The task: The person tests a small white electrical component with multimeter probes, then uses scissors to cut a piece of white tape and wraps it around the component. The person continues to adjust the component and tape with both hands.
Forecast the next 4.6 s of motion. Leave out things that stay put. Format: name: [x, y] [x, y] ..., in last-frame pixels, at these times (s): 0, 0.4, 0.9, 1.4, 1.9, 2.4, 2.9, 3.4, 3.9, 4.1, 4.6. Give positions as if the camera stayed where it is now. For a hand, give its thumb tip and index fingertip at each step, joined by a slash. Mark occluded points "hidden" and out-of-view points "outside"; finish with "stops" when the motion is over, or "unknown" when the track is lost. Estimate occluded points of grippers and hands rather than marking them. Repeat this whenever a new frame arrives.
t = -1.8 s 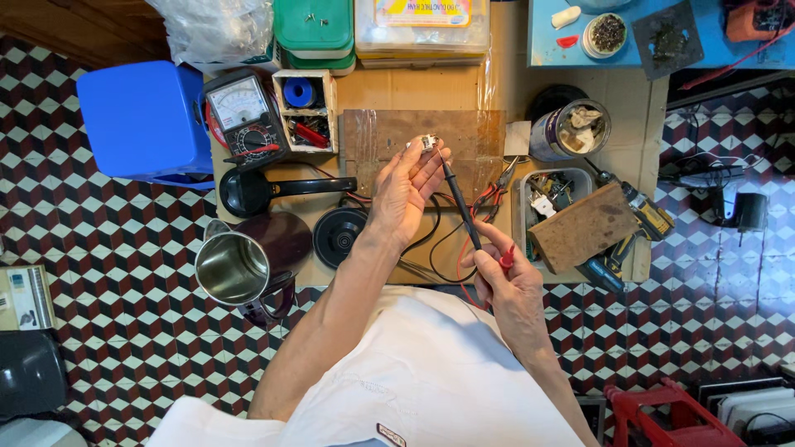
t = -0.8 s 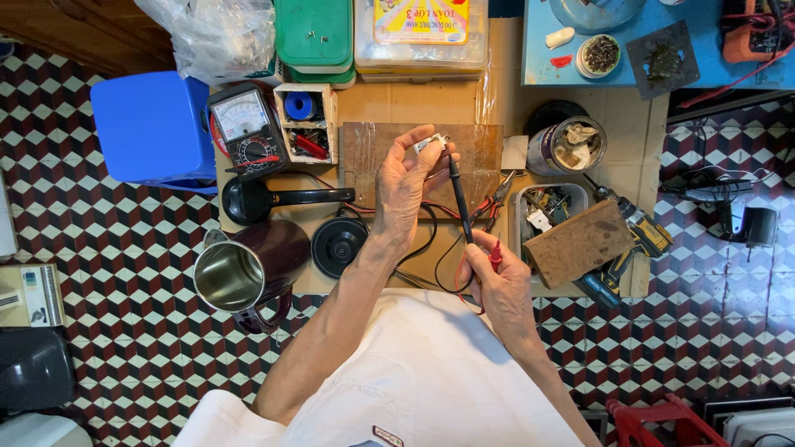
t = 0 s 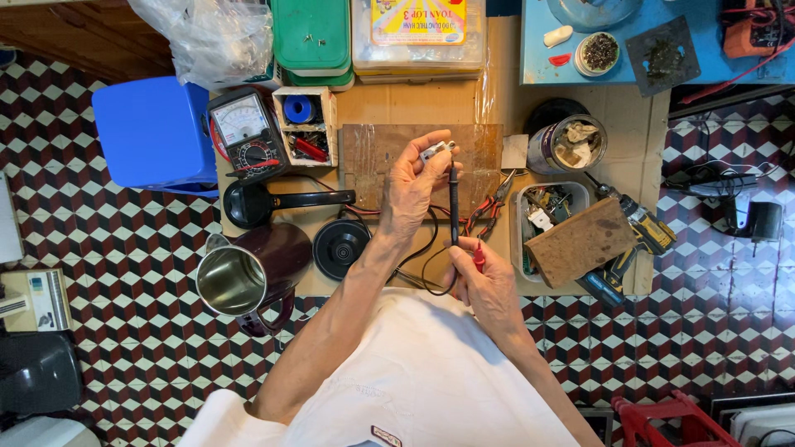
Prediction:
small white switch component: [436, 150] [423, 154] [413, 152] [410, 151] [399, 154] [402, 153] [428, 167] [426, 177] [428, 178] [428, 179] [447, 178]
black multimeter probe: [453, 204] [452, 206] [445, 209] [445, 210] [429, 214] [433, 211] [410, 246] [402, 251] [404, 251] [405, 251] [414, 257]
red multimeter probe: [479, 260] [487, 261] [483, 263] [482, 263] [473, 264] [471, 259] [478, 241] [460, 215] [462, 218] [461, 218] [472, 219]
left hand: [443, 157]/[444, 137] [430, 159]/[428, 145] [420, 156]/[411, 138] [408, 158]/[414, 153] [400, 157]/[409, 156] [404, 159]/[412, 157] [428, 180]/[431, 179] [427, 185]/[429, 191] [431, 188]/[433, 192] [432, 188]/[435, 193] [420, 199]/[430, 204]
right hand: [456, 251]/[445, 246] [465, 251]/[455, 245] [461, 255]/[448, 251] [459, 254]/[449, 249] [450, 259]/[437, 257] [448, 252]/[436, 249] [485, 221]/[470, 202] [457, 209]/[448, 187] [460, 215]/[450, 192] [460, 215]/[449, 192] [473, 207]/[465, 188]

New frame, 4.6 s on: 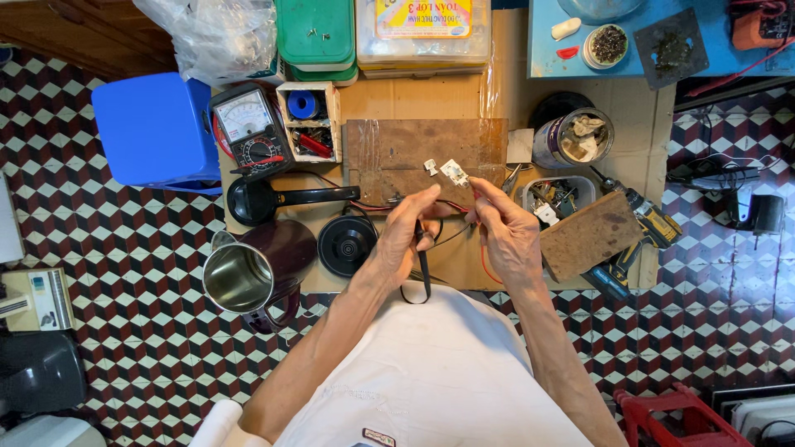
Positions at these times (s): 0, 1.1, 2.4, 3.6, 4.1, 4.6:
small white switch component: [455, 173] [471, 174] [458, 177] [461, 168] [455, 159] [458, 161]
black multimeter probe: [421, 252] [444, 233] [434, 235] [429, 209] [427, 200] [426, 199]
red multimeter probe: [481, 214] [490, 214] [480, 218] [488, 224] [490, 188] [489, 189]
left hand: [428, 193]/[437, 198] [458, 202]/[468, 191] [447, 201]/[456, 195] [445, 168]/[461, 156] [443, 163]/[455, 142] [451, 173]/[456, 145]
right hand: [481, 202]/[473, 182] [492, 205]/[487, 182] [481, 209]/[473, 184] [488, 200]/[473, 179] [487, 184]/[474, 167] [483, 181]/[469, 165]

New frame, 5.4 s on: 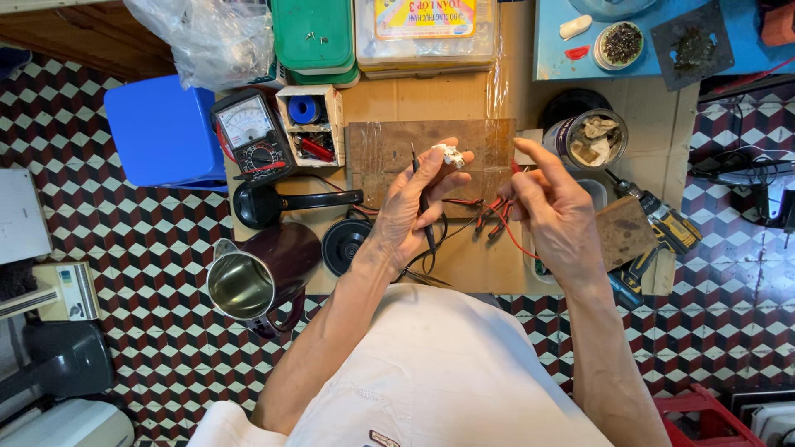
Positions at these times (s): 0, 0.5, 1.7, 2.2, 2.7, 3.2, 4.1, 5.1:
small white switch component: [448, 155] [459, 153] [470, 160] [472, 161] [475, 167] [475, 172] [473, 174] [474, 179]
red multimeter probe: [522, 199] [540, 206] [511, 205] [523, 216] [511, 216] stops
left hand: [433, 155]/[452, 144] [440, 149]/[462, 138] [451, 161]/[468, 136] [454, 167]/[464, 143] [460, 172]/[458, 159] [465, 179]/[470, 162] [470, 183]/[475, 171] [468, 187]/[474, 172]
right hand: [519, 178]/[512, 148] [553, 171]/[545, 142] [506, 186]/[496, 170] [509, 181]/[503, 179] [498, 177]/[491, 180] [502, 175]/[495, 179] [500, 177]/[492, 179] [499, 182]/[490, 186]

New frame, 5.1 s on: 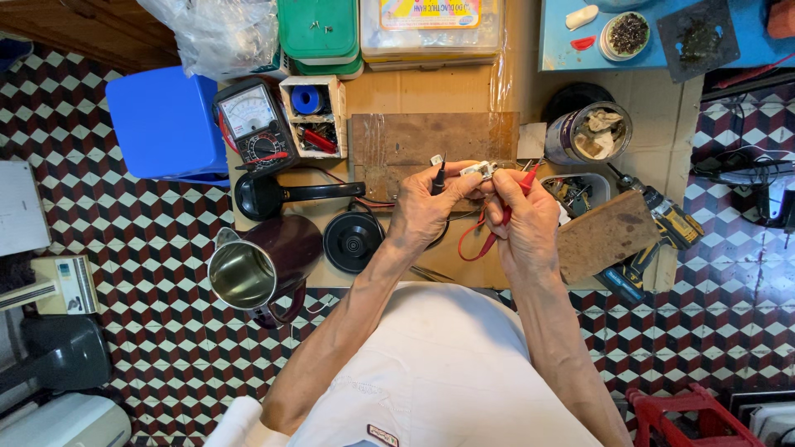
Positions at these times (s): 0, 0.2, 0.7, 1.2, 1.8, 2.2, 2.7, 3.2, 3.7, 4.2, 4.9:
small white switch component: [478, 171] [479, 171] [482, 176] [480, 175] [489, 171] [505, 149] [495, 124] [492, 107] [495, 109] stops
black multimeter probe: [436, 194] [435, 195] [439, 195] [436, 192] [439, 202] [463, 193] [468, 171] [465, 143] stops
red multimeter probe: [514, 202] [510, 205] [525, 196] [524, 196] [519, 201] [541, 180] [556, 157] [538, 128] [533, 127] [537, 129] [553, 129]
left hand: [473, 179]/[479, 165] [471, 182]/[479, 166] [475, 188]/[481, 172] [474, 181]/[481, 172] [478, 174]/[487, 158] [496, 159]/[502, 141] [483, 126]/[487, 113] [490, 118]/[487, 95] [496, 120]/[491, 97] [494, 121]/[493, 99] [491, 124]/[491, 106]
right hand: [504, 175]/[495, 179] [504, 172]/[493, 181] [507, 171]/[504, 168] [506, 170]/[505, 168] [514, 159]/[505, 163] [532, 143]/[525, 146] [556, 124]/[528, 119] [521, 118]/[508, 107] [518, 119]/[508, 111] [520, 120]/[513, 120] [519, 115]/[520, 106]

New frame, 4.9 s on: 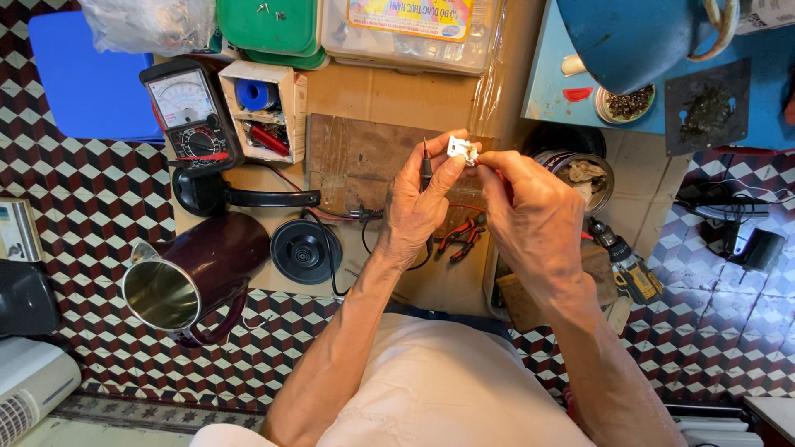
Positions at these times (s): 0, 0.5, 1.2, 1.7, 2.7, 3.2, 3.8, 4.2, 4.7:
small white switch component: [462, 150] [463, 147] [461, 149] [460, 156] [459, 167] stops
black multimeter probe: [426, 183] [428, 187] [425, 191] [432, 208] [432, 219] stops
red multimeter probe: [515, 194] [535, 194] [528, 233] [496, 216] [542, 183] [530, 193] [513, 232] [506, 244] [513, 246]
left hand: [455, 162]/[461, 136] [456, 159]/[465, 134] [449, 149]/[468, 132] [442, 152]/[458, 137] [438, 157]/[463, 153] [441, 162]/[463, 147] [441, 168]/[465, 144] stops
right hand: [481, 169]/[484, 158] [481, 171]/[484, 158] [527, 201]/[508, 176] [500, 193]/[512, 163] [504, 174]/[514, 163] [488, 188]/[495, 176] [469, 208]/[476, 197] [465, 215]/[470, 203] [465, 214]/[470, 203]

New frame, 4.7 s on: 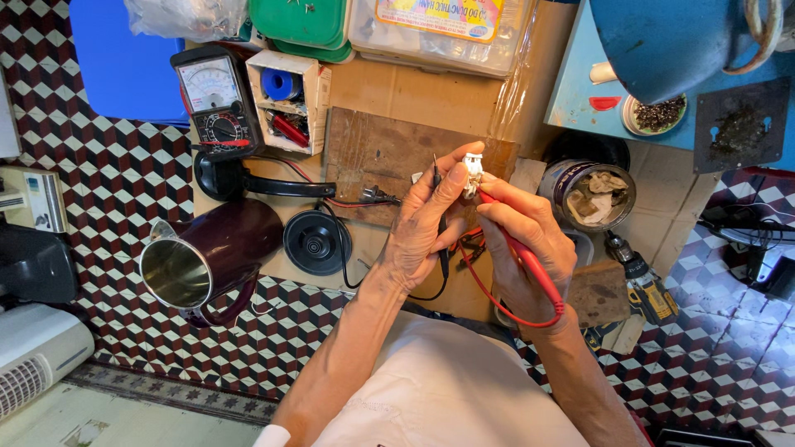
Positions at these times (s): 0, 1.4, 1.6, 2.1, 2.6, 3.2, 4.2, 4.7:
small white switch component: [472, 173] [443, 161] [435, 165] [305, 262] [343, 251] [384, 239] [411, 262] [394, 260]
black multimeter probe: [441, 220] [435, 228] [434, 232] [470, 222] [474, 213] stops
red multimeter probe: [524, 252] [467, 238] stops
small brown wooden block: [575, 298] [575, 298] [575, 298] [575, 298] [575, 298] [575, 298] [555, 252] [572, 247]
left hand: [456, 173]/[478, 149] [428, 168]/[439, 143] [424, 172]/[434, 152] [294, 268]/[296, 244] [352, 215]/[366, 225] [392, 207]/[400, 225] [413, 241]/[422, 232] [391, 241]/[399, 232]
right hand: [477, 216]/[484, 205] [496, 224]/[496, 197] [471, 238]/[458, 233] [487, 232]/[483, 227] [582, 288]/[579, 284] [549, 320]/[567, 306] [601, 260]/[605, 246] [626, 267]/[614, 251]

